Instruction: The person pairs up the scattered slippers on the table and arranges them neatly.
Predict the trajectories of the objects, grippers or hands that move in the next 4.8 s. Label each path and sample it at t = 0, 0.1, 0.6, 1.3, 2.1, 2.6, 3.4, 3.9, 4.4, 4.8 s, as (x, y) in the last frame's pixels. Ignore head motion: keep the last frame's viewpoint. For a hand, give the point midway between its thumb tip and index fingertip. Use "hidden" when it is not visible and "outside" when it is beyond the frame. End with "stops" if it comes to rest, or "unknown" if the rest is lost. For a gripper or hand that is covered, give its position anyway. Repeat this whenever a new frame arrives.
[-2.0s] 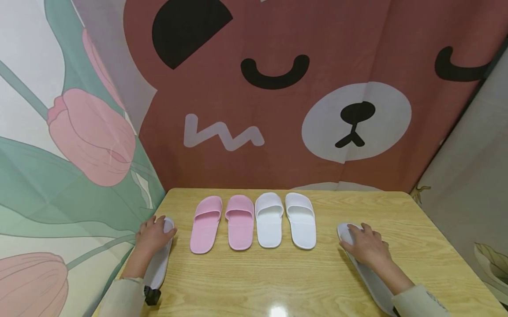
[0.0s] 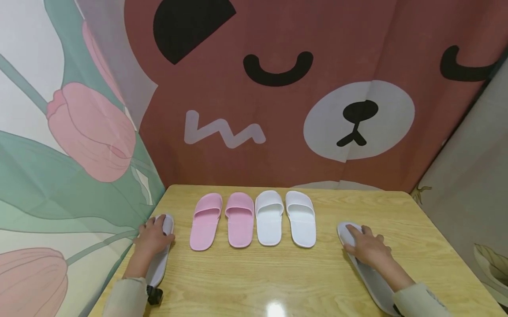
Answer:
light gray slipper: (159, 251) (159, 251) (160, 250) (168, 244) (175, 242) (181, 240) (194, 239) (202, 237) (212, 236) (219, 234)
light gray slipper: (368, 268) (369, 268) (368, 258) (367, 250) (369, 246) (368, 242) (369, 239) (370, 238) stops
left hand: (169, 227) (169, 226) (169, 223) (178, 216) (186, 213) (191, 211) (204, 209) (212, 207) (222, 206) (230, 205)
right hand: (348, 236) (348, 235) (349, 225) (352, 218) (354, 213) (355, 211) (357, 208) unknown

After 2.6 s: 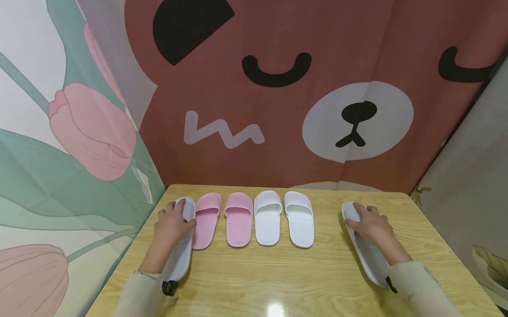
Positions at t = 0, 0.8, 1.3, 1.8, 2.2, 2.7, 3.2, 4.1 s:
light gray slipper: (180, 239) (193, 238) (201, 236) (210, 235) (217, 234) (225, 233) (232, 232) (245, 232)
light gray slipper: (366, 243) (367, 240) (368, 238) (369, 237) (369, 235) stops
left hand: (190, 210) (203, 208) (211, 207) (221, 206) (228, 205) (236, 204) (243, 203) (256, 204)

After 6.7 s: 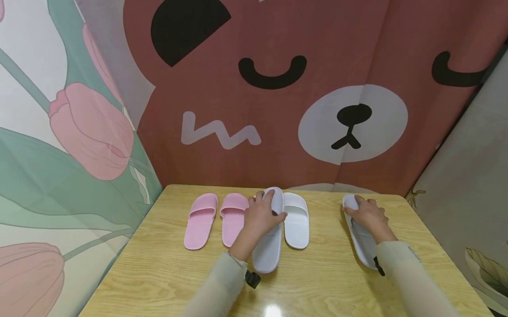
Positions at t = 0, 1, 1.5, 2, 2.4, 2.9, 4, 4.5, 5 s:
light gray slipper: (269, 231) (281, 229) (288, 228) (294, 228) (297, 228) (301, 228) (312, 228) (322, 230) (322, 231)
left hand: (282, 203) (294, 201) (300, 199) (306, 199) (312, 200) (315, 201) (328, 202) (337, 204) (336, 206)

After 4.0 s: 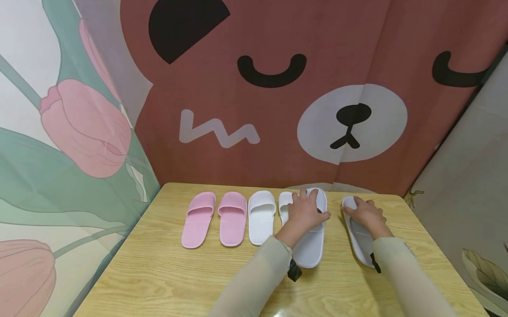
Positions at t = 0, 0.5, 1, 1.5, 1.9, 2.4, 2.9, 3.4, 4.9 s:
light gray slipper: (310, 228) (320, 230) (320, 231) (324, 232) (325, 232) (327, 232) stops
left hand: (327, 202) (335, 204) (334, 205) (338, 207) (339, 208) (339, 209) (340, 210) stops

